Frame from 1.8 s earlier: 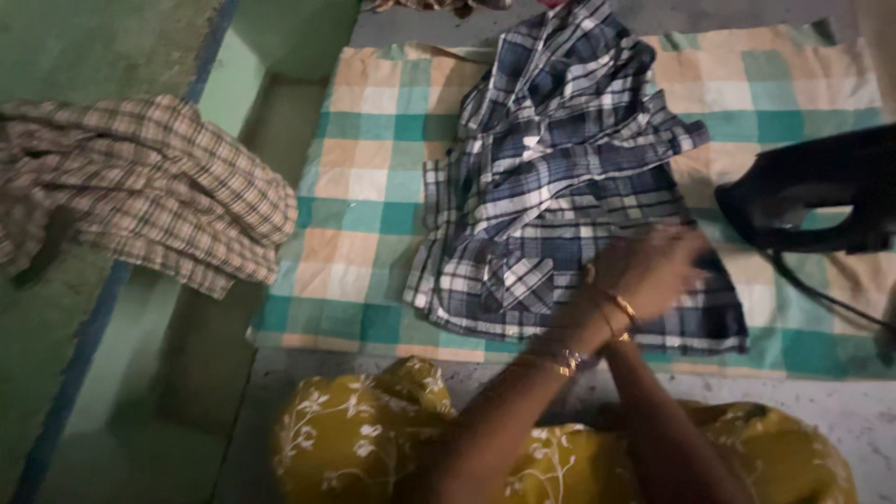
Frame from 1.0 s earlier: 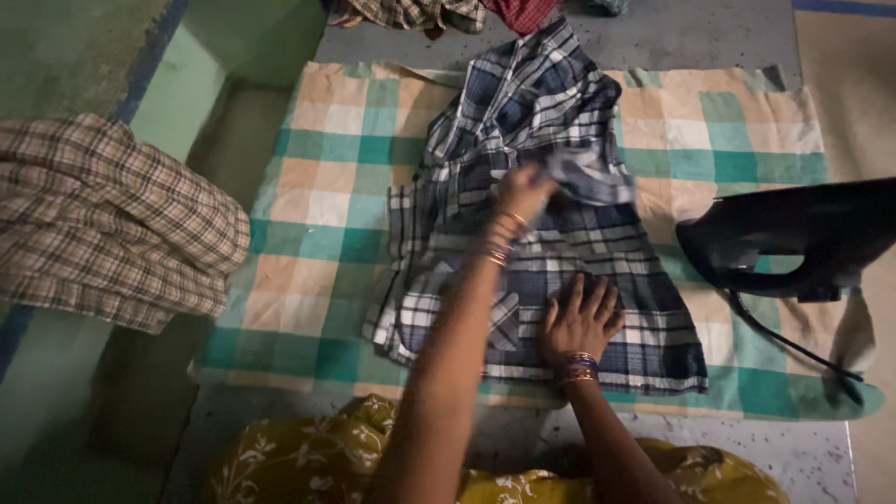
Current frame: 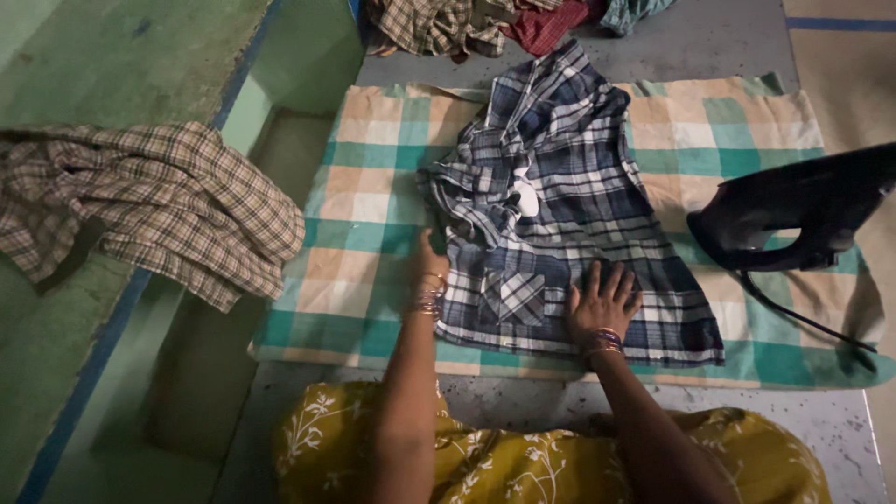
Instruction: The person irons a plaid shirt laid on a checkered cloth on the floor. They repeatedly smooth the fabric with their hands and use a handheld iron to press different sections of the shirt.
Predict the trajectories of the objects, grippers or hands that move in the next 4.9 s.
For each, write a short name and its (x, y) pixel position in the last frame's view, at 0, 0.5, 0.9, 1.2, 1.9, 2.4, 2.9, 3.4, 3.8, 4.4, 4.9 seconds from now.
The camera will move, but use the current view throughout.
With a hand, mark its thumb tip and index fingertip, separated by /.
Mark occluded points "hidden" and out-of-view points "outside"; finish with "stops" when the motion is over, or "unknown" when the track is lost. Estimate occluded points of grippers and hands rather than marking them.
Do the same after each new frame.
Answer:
navy and white plaid shirt: (557, 217) (549, 219) (553, 220) (553, 223) (550, 219) (547, 223) (551, 224) (546, 229) (534, 224) (543, 230) (545, 233)
left hand: (446, 250)/(437, 241) (400, 266)/(392, 248) (491, 279)/(489, 272) (419, 260)/(404, 261) (407, 248)/(406, 251) (478, 251)/(472, 250) (508, 324)/(503, 274) (472, 331)/(472, 302) (452, 292)/(452, 288) (444, 312)/(445, 310) (485, 296)/(484, 290)
right hand: (574, 288)/(598, 261) (574, 285)/(599, 258) (575, 284)/(601, 257) (595, 285)/(621, 263) (665, 247)/(670, 236) (593, 250)/(602, 241) (613, 267)/(646, 242) (558, 319)/(585, 287) (557, 354)/(565, 310) (609, 340)/(614, 326) (538, 334)/(543, 300)

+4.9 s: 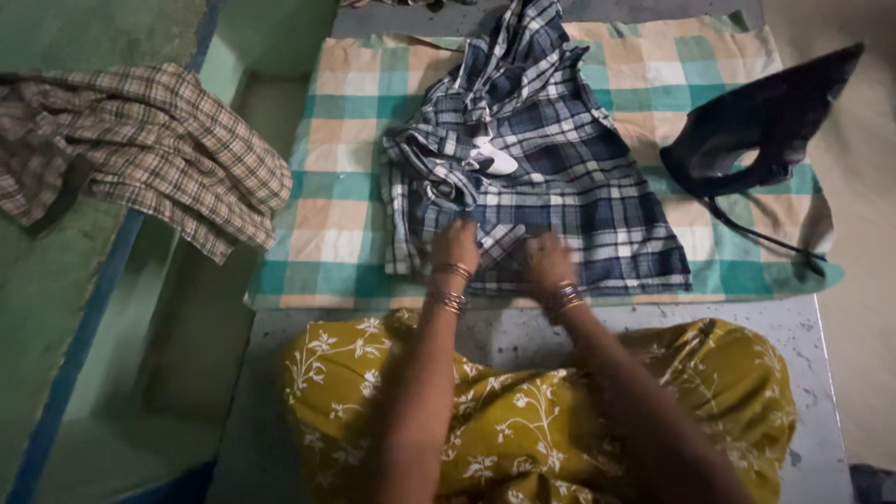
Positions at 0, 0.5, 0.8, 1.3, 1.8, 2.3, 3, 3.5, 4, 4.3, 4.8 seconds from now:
left hand: (473, 238)/(472, 233) (488, 231)/(478, 220) (510, 251)/(494, 216) (514, 258)/(483, 209) (516, 269)/(489, 214) (493, 273)/(475, 228) (435, 250)/(435, 243) (427, 252)/(427, 250) (440, 253)/(438, 252) (483, 266)/(470, 225) (474, 228)/(462, 210)
right hand: (524, 274)/(528, 242) (578, 223)/(617, 206) (536, 231)/(552, 201) (595, 210)/(630, 192) (593, 225)/(618, 229) (661, 250)/(691, 243) (536, 281)/(541, 261) (518, 282)/(511, 274) (514, 281)/(516, 261) (501, 297)/(498, 253) (519, 251)/(550, 220)

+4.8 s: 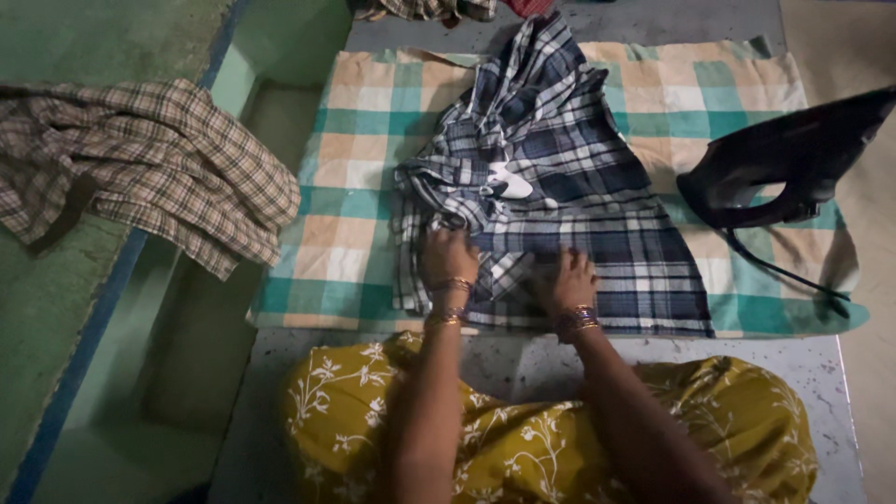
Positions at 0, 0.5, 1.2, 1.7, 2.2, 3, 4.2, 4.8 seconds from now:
black corded iron: (784, 162) (784, 162) (784, 162) (784, 162) (784, 162) (786, 137) (598, 292) (607, 241)
left hand: (479, 250)/(467, 231) (513, 263)/(498, 228) (514, 254)/(497, 222) (516, 267)/(505, 239) (529, 271)/(515, 224) (528, 265)/(519, 242) (487, 291)/(485, 260) (488, 272)/(479, 261)
right hand: (524, 276)/(558, 246) (590, 246)/(607, 224) (642, 237)/(676, 224) (602, 260)/(628, 241) (719, 225)/(775, 233) (794, 191)/(806, 180) (634, 301)/(646, 283) (640, 240)/(653, 232)

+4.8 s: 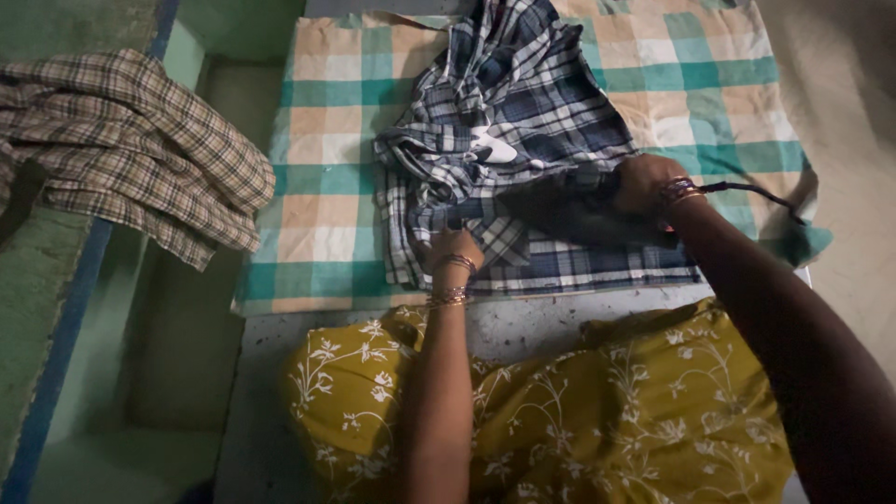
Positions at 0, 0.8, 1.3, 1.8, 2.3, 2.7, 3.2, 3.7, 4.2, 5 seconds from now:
black corded iron: (588, 204) (597, 192) (630, 218) (648, 232) (675, 206) (683, 215) (667, 173) (665, 237) (599, 264) (592, 220)
left hand: (473, 248)/(462, 238) (513, 278)/(478, 214) (509, 273)/(480, 213) (515, 278)/(477, 215) (514, 279)/(475, 214) (513, 272)/(474, 209) (536, 274)/(501, 208) (519, 272)/(485, 212) (499, 214)/(476, 213) (447, 212)/(438, 191)
right hand: (619, 200)/(630, 191) (629, 186)/(637, 186) (659, 213)/(680, 210) (663, 233)/(670, 223) (707, 211)/(718, 196) (695, 226)/(712, 212) (690, 166)/(701, 165) (688, 235)/(692, 222) (623, 262)/(629, 245) (618, 209)/(635, 205)

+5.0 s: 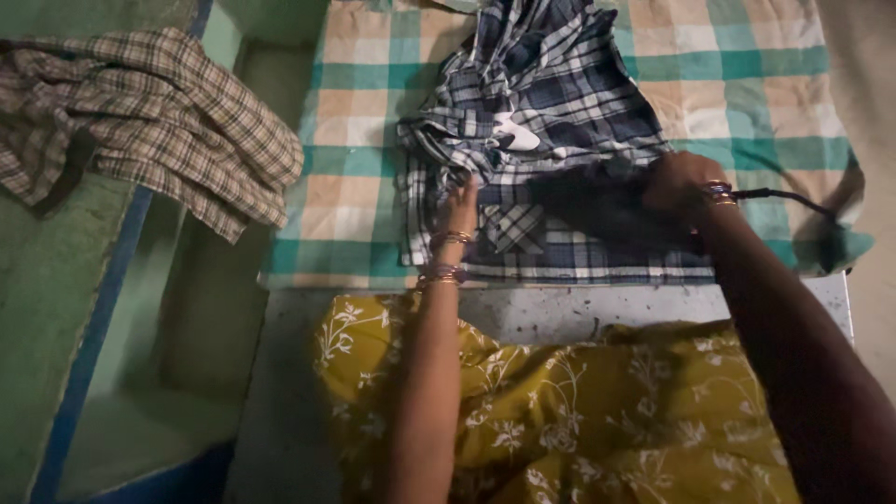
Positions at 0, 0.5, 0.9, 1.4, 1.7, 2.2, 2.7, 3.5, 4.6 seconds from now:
black corded iron: (616, 203) (565, 192) (541, 185) (560, 184) (596, 192) (595, 235) (617, 185) (660, 212) (635, 173)
left hand: (471, 192)/(463, 171) (458, 170)/(448, 157) (418, 157)/(440, 171) (436, 189)/(434, 205) (449, 199)/(444, 204) (494, 202)/(493, 203) (491, 204)/(486, 200) stops
right hand: (645, 193)/(663, 190) (600, 178)/(615, 173) (574, 173)/(583, 160) (583, 173)/(594, 166) (628, 183)/(640, 179) (628, 228)/(633, 221) (651, 178)/(664, 176) (688, 204)/(709, 206) (669, 162)/(684, 164)

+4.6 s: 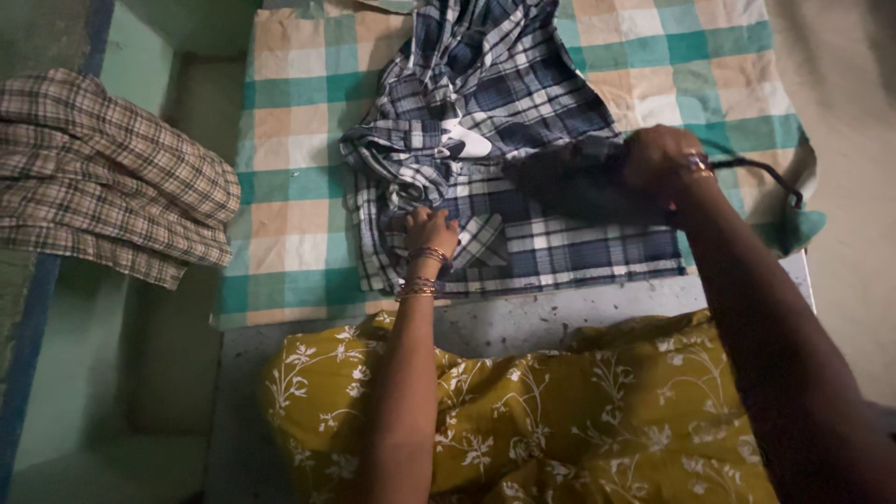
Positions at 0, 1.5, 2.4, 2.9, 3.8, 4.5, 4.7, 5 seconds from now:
navy and white plaid shirt: (504, 155) (504, 155) (502, 161) (501, 163) (484, 168) (488, 175) stops
black corded iron: (591, 179) (554, 220) (551, 255) (553, 243) (488, 227) (469, 255) (474, 230) (460, 268)
left hand: (455, 223)/(446, 213) (447, 196)/(447, 212) (443, 206)/(439, 220) (450, 228)/(440, 214) (337, 210)/(343, 217) (352, 265)/(345, 264) (356, 260)/(347, 261) (347, 238)/(337, 240)
right hand: (623, 167)/(638, 166) (601, 224)/(614, 217) (580, 253)/(593, 237) (578, 229)/(597, 225) (520, 231)/(546, 208) (487, 254)/(514, 232) (491, 222)/(510, 210) (478, 267)/(489, 250)

